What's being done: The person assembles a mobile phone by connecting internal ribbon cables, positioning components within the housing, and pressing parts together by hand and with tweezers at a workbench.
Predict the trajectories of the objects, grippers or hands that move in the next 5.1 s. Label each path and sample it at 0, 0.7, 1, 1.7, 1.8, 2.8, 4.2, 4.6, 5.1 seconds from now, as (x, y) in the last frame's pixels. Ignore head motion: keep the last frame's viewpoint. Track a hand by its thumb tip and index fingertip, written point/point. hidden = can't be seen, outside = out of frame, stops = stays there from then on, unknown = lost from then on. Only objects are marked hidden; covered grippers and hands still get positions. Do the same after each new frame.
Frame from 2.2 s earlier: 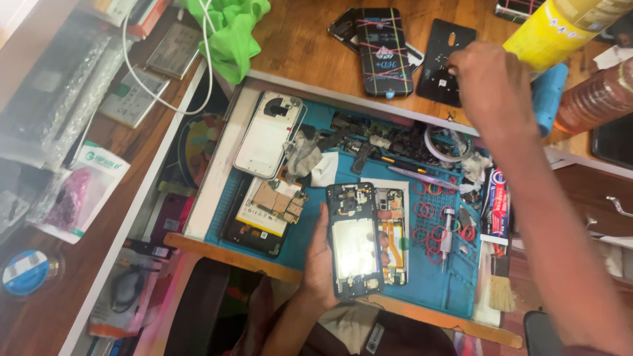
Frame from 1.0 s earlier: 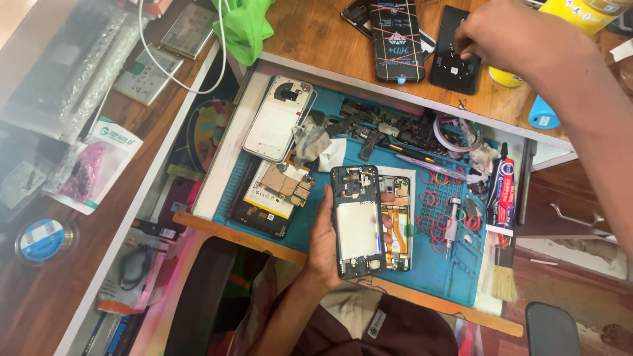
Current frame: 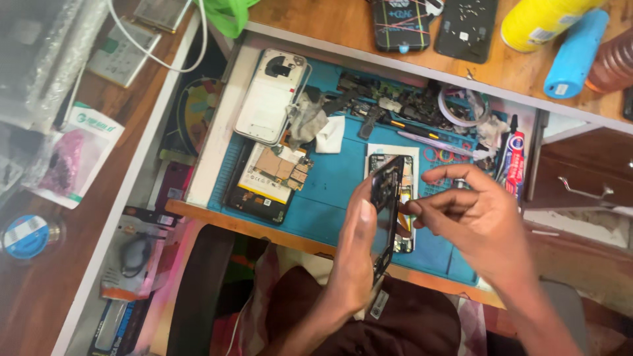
black phone mid-frame with silver plate: (386, 220) (392, 200) (393, 201) (380, 227) (378, 228) (378, 233) (387, 233) stops
left hand: (360, 205)/(384, 175) (380, 227)/(384, 175) (384, 227)/(385, 177) (361, 213)/(376, 182) (356, 210)/(377, 183) (350, 207)/(381, 189) (353, 200)/(407, 191) (358, 207)/(394, 177) (364, 213)/(389, 174)
right hand: (421, 208)/(425, 177) (399, 220)/(407, 173) (402, 220)/(408, 181) (393, 226)/(386, 215) (390, 227)/(384, 217) (398, 230)/(391, 224) (409, 221)/(402, 210) stops

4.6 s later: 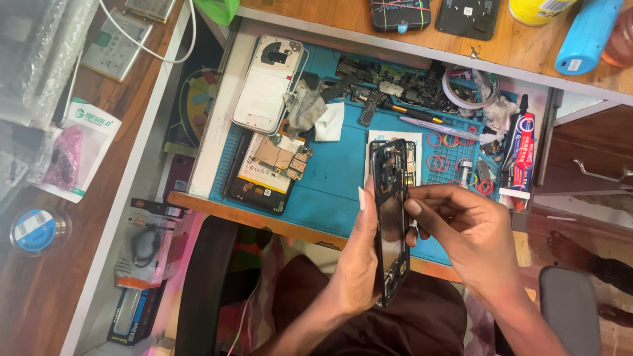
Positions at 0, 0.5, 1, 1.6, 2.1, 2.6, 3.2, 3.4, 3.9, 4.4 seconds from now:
black phone mid-frame with silver plate: (392, 220) (395, 222) (404, 223) (392, 223) (393, 223) (360, 258) (443, 236) (466, 220) stops
left hand: (358, 193)/(398, 162) (365, 200)/(393, 159) (352, 203)/(393, 151) (343, 201)/(386, 164) (345, 203)/(386, 164) (310, 242)/(366, 227) (403, 251)/(412, 231) (435, 241)/(438, 211) (437, 228)/(435, 205) (431, 224)/(431, 203)
right hand: (413, 207)/(406, 196) (412, 210)/(407, 199) (414, 212)/(408, 198) (408, 212)/(401, 201) (413, 207)/(403, 200) (384, 244)/(382, 229) (475, 238)/(473, 216) (493, 221)/(498, 202) (493, 219)/(495, 204) (504, 222)/(507, 205)

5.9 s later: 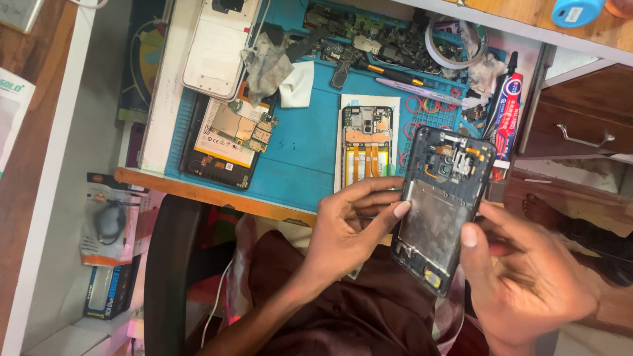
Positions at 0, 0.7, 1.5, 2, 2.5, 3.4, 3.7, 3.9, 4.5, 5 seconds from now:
black phone mid-frame with silver plate: (441, 210) (404, 220) (406, 229) (413, 218) (411, 212) (515, 190) (398, 208) (375, 206) (318, 146) (317, 147)
small silver screwdriver: (449, 155) (449, 155) (449, 155) (449, 155) (449, 155) (449, 155) (449, 155) (449, 155) (432, 176) (403, 190)
left hand: (404, 207)/(407, 180) (380, 210)/(384, 202) (371, 222)/(371, 202) (374, 221)/(379, 200) (366, 208)/(368, 194) (316, 175)/(312, 162) (337, 180)/(346, 150) (366, 198)/(353, 156) (307, 144)/(295, 106) (307, 144)/(296, 106)
right hand: (468, 219)/(493, 204) (422, 211)/(416, 194) (432, 217)/(426, 198) (436, 217)/(442, 199) (437, 216)/(446, 200) (552, 195)/(553, 179) (433, 207)/(431, 188) (413, 205)/(407, 187) (423, 196)/(435, 186) (488, 134)/(490, 111)

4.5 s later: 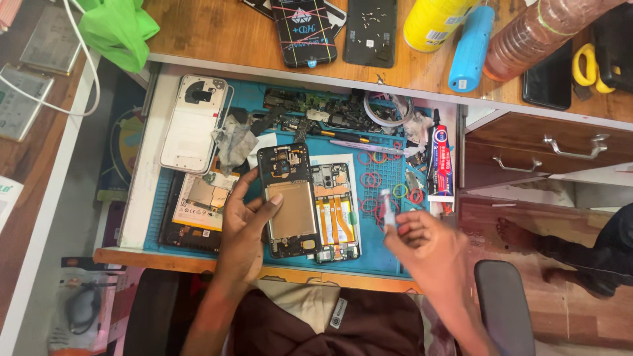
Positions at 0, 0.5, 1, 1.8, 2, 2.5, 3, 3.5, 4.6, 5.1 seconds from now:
small silver screwdriver: (389, 212) (367, 227) stops
crumpled white tissue: (418, 128) (418, 128) (418, 128) (420, 132) (420, 128) (422, 117) (421, 133) (418, 133) (431, 131) (418, 121)
right hand: (386, 230)/(395, 220) (427, 170)/(424, 153) (436, 151)/(439, 133) (424, 137)/(418, 119) (399, 115)/(406, 107) (411, 139)/(401, 127) (409, 136)/(407, 118) (407, 140)/(404, 123) (418, 133)/(422, 123) (417, 142)/(405, 131)

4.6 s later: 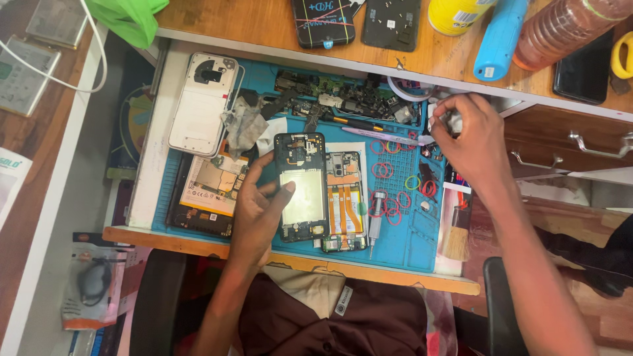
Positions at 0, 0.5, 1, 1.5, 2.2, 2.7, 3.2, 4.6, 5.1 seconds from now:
crumpled white tissue: (450, 121) (437, 110) (437, 111) (437, 113) (434, 116) (435, 117) hidden (434, 121) (434, 123)
right hand: (436, 123)/(441, 112) (435, 132)/(422, 119) (439, 123)/(417, 109) (425, 125)/(424, 112) (439, 114)/(444, 103) (424, 116)/(426, 105) (428, 123)/(418, 108) (438, 111)/(439, 102) (429, 116)/(431, 103)

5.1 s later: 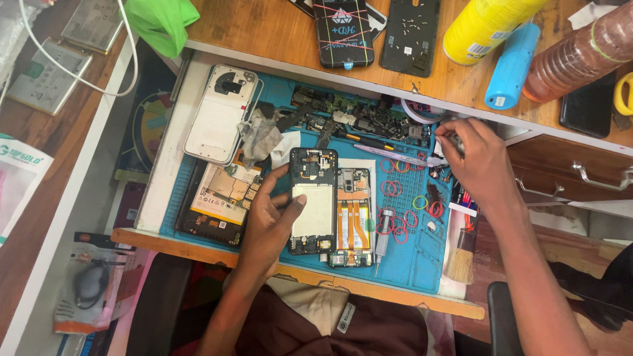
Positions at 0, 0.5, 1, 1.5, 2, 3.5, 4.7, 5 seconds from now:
crumpled white tissue: (445, 146) (449, 145) (453, 143) (448, 137) hidden (453, 159) (444, 158) (445, 156)
right hand: (440, 140)/(443, 128) (437, 138)/(434, 121) (458, 142)/(456, 124) (443, 154)/(420, 131) (447, 143)/(430, 124) (449, 148)/(456, 136) (441, 144)/(443, 134) (445, 141)/(449, 133)

